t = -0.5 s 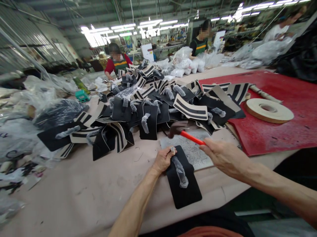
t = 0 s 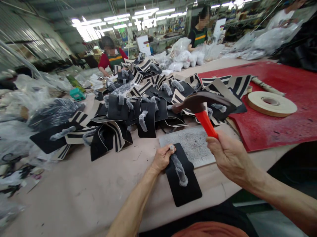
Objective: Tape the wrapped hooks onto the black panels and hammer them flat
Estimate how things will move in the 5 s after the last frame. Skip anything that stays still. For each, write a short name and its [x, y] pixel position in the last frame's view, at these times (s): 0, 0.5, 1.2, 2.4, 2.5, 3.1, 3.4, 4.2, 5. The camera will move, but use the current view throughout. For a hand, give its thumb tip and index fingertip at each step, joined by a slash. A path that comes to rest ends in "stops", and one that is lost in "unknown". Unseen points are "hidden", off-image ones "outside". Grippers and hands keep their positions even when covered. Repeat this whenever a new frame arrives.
claw hammer with orange and black handle: [212, 134] [207, 149] [208, 153] [208, 153] [208, 153] [210, 157] [202, 152] [206, 154] [206, 151]
small white tape-wrapped punch tool: [172, 147] [172, 149] [133, 142] [169, 145] [170, 146] [171, 146] [172, 147] [171, 148] [146, 146]
black panel with wrapped hook: [182, 174] [182, 175] [176, 152] [179, 171] [179, 171] [182, 174] [182, 174] [182, 174] [181, 177]
left hand: [173, 151]/[176, 151] [173, 151]/[176, 152] [138, 142]/[137, 142] [171, 146]/[172, 145] [171, 146]/[173, 146] [173, 149]/[175, 149] [173, 149]/[176, 149] [174, 149]/[177, 150] [146, 145]/[148, 147]
right hand: [205, 145]/[208, 151] [204, 149]/[206, 151] [179, 154]/[180, 151] [180, 172]/[177, 164] [180, 170]/[178, 162] [204, 152]/[204, 156] [201, 151]/[206, 156] [203, 154]/[209, 159] [175, 164]/[172, 166]

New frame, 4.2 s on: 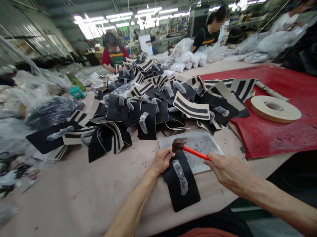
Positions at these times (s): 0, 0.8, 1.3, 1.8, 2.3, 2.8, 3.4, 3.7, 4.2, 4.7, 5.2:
claw hammer with orange and black handle: [208, 159] [207, 155] [207, 155] [207, 155] [207, 155] [207, 155] [207, 155] [206, 154] [210, 160] [232, 140] [213, 165]
small white tape-wrapped punch tool: [171, 151] [145, 147] [146, 157] [146, 165] [147, 165] [172, 149] [174, 150] [175, 150] [176, 152] stops
black panel with wrapped hook: [147, 121] [147, 121] [147, 121] [146, 123] [182, 178] [182, 179] [183, 178] [186, 180] stops
left hand: [174, 152]/[177, 153] [145, 147]/[147, 148] unknown
right hand: [205, 159]/[211, 165] [175, 167]/[172, 170] [113, 169]/[110, 157] [139, 121]/[143, 113] [179, 173]/[179, 163] [178, 171]/[179, 166] [177, 172]/[179, 167] [200, 160]/[202, 157] [207, 153]/[207, 160] [222, 154]/[224, 160] [215, 165]/[221, 170]

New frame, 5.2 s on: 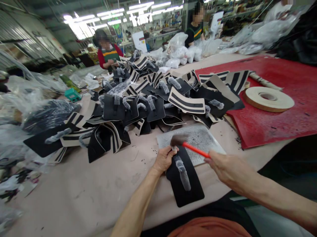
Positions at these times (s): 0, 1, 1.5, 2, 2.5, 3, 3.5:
claw hammer with orange and black handle: [208, 156] [204, 151] [204, 151] [204, 151] [204, 151] [209, 156] [216, 128]
small white tape-wrapped punch tool: [174, 149] [128, 143] [158, 145] [166, 145] [167, 144] [170, 147] [170, 147]
black panel with wrapped hook: [185, 175] [172, 160] [177, 172] [178, 169] [180, 168] [181, 174] [180, 173]
left hand: [175, 150]/[178, 151] [131, 140]/[132, 142] [161, 145]/[161, 144] [168, 146]/[168, 144] [169, 146]/[171, 147] [171, 149]/[173, 149] [171, 150]/[173, 150]
right hand: [209, 156]/[216, 161] [183, 154]/[179, 153] [173, 167]/[175, 160] [172, 166]/[175, 158] [180, 159]/[183, 153] [201, 148]/[201, 153] [206, 135]/[208, 142]

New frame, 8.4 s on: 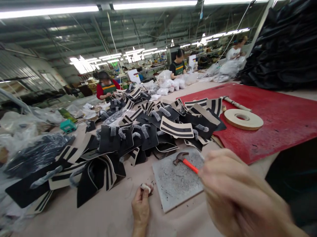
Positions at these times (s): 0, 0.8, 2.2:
small white tape-wrapped punch tool: [146, 188] [146, 187] [157, 173]
black panel with striped back and wrapped hook: [176, 129] [178, 116] [173, 203]
left hand: [148, 187]/[149, 186] [148, 187]/[149, 187] [159, 173]/[160, 172]

